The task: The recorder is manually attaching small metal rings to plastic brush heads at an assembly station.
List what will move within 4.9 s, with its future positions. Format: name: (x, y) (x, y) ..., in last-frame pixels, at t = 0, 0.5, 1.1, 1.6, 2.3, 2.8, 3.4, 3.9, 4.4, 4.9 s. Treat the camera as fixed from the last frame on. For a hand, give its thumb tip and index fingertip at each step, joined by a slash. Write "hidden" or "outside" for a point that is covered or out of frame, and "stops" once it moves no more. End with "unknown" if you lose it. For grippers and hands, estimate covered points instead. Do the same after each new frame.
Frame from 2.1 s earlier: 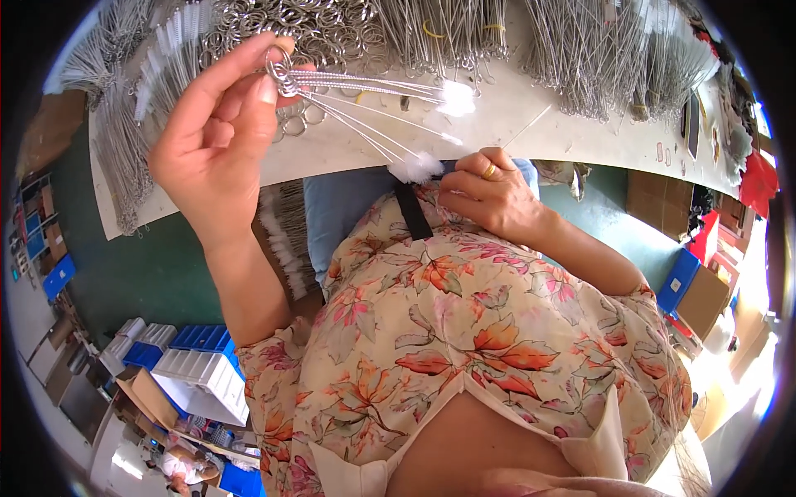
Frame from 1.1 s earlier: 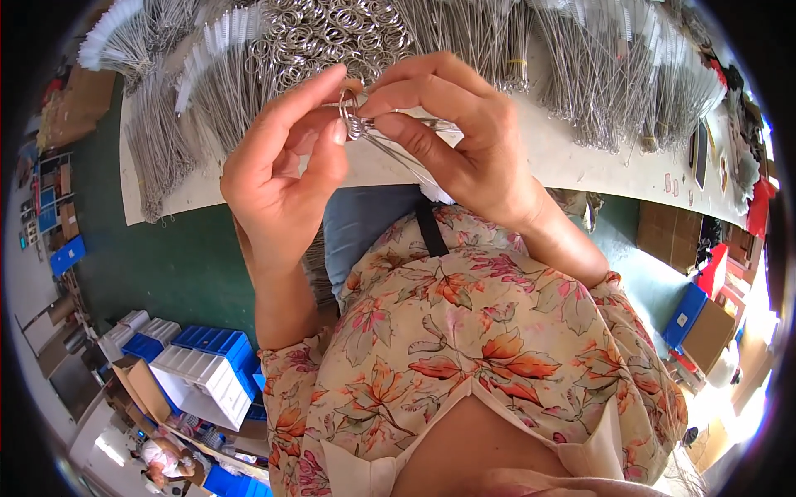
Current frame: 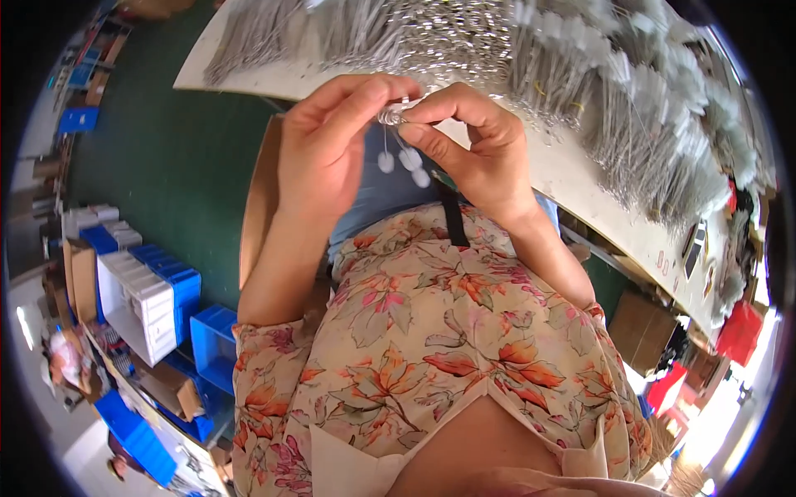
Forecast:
ring of white-tipped wire brushes: (398, 139) (258, 207) (322, 148) hidden hidden hidden hidden hidden hidden hidden
ring of white-tipped wire brushes: hidden hidden hidden hidden hidden outside hidden hidden outside (633, 32)
left hand: (374, 92)/(397, 90) (253, 168)/(262, 168) (361, 174)/(355, 171) (183, 57)/(185, 51) outside outside outside outside outside outside
right hand: (409, 136)/(410, 121) (416, 124)/(418, 117) (407, 141)/(407, 140) (429, 134)/(423, 127) (583, 19)/(580, 20) outside (657, 89)/(663, 97) (673, 44)/(668, 42) outside (639, 45)/(642, 47)

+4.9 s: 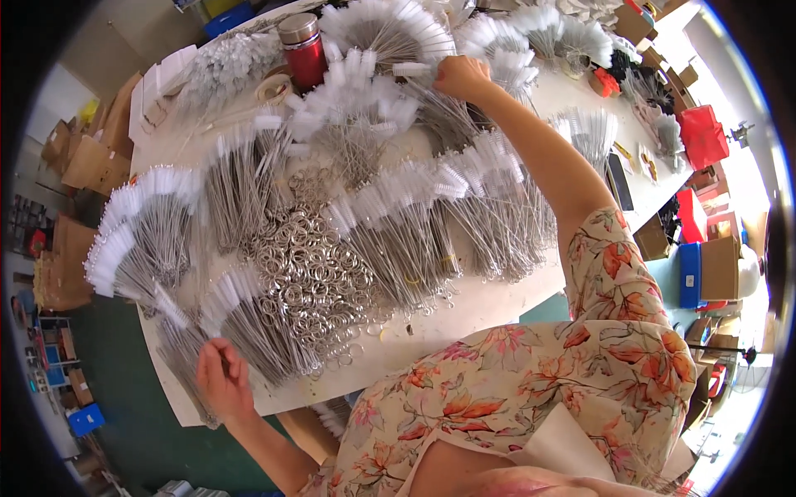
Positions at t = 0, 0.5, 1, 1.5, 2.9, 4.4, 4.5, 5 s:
ring of white-tipped wire brushes: (425, 75) (435, 69) (411, 115) (358, 229) (501, 327) (376, 358) (375, 356) (448, 318)
small bunch of wire brushes: (189, 328) (233, 311) (252, 298) (297, 293) hidden hidden hidden hidden
left hand: (205, 348)/(223, 342) (246, 338)/(265, 330) (279, 322)/(294, 313) (319, 261)/(312, 259) (402, 369)/(392, 358) (370, 376)/(357, 363) (369, 371)/(356, 356) (319, 362)/(312, 345)
right hand: (440, 84)/(443, 80) (443, 93)/(446, 83) (440, 21)/(444, 21) (336, 267)/(308, 238) (463, 355)/(461, 349) (384, 372)/(376, 374) (382, 368)/(377, 368) (395, 340)/(392, 336)

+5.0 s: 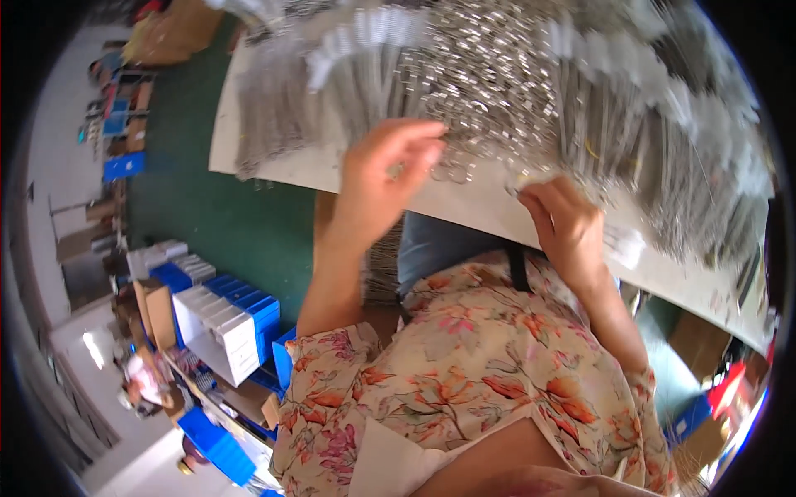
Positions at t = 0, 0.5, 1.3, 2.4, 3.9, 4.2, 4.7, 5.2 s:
ring of white-tipped wire brushes: (585, 229) (581, 227) (568, 221) stops
small bunch of thin wire brushes: hidden hidden (321, 72) (327, 82) (437, 77) (441, 80) (422, 117) (595, 74)
few long white-bristled wire brushes: hidden hidden hidden (717, 151) (709, 307) (743, 296) (765, 199) (753, 166)
left hand: (437, 154)/(444, 128) (255, 117)/(251, 120) (347, 81)/(343, 79) (331, 100)/(353, 95) (441, 107)/(453, 108) (442, 109)/(458, 108) (422, 136)/(441, 137) (611, 143)/(624, 126)
right hand: (530, 201)/(532, 193) (523, 216)/(520, 206) (571, 133)/(572, 122) (710, 166)/(712, 170) (705, 305)/(708, 301) (736, 284)/(732, 290) (754, 201)/(758, 202) unknown

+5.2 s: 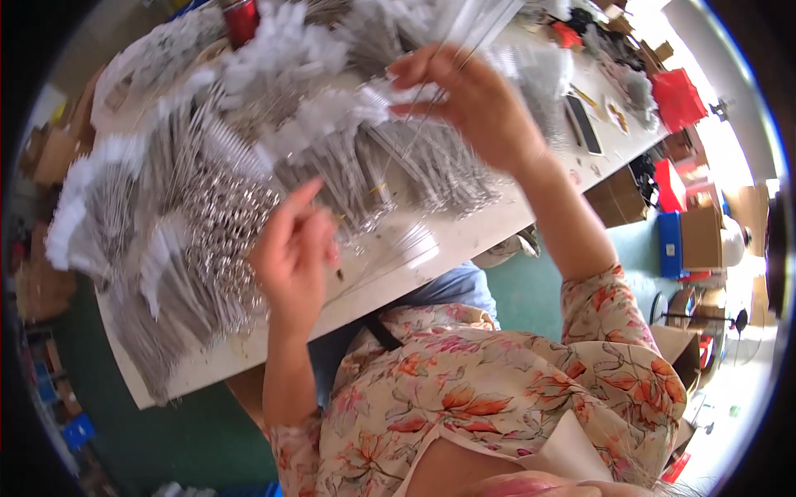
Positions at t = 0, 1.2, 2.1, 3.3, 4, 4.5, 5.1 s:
ring of white-tipped wire brushes: (386, 260) (386, 260) (319, 313) (348, 307) (355, 303) (352, 305) (329, 309)
small bunch of thin wire brushes: (267, 180) (377, 304) (334, 325) hidden hidden hidden hidden
left hand: (315, 213)/(319, 189) (385, 307)/(371, 289) (300, 316)/(297, 301) (302, 294)/(293, 260) (312, 294)/(298, 257) (310, 293)/(295, 259) (296, 288)/(296, 281)
right hand: (444, 56)/(417, 63) (384, 293)/(385, 305) (344, 321)/(336, 318) (325, 285)/(325, 284) (334, 272)/(329, 268) (334, 278)/(328, 276) (329, 282)/(326, 280)

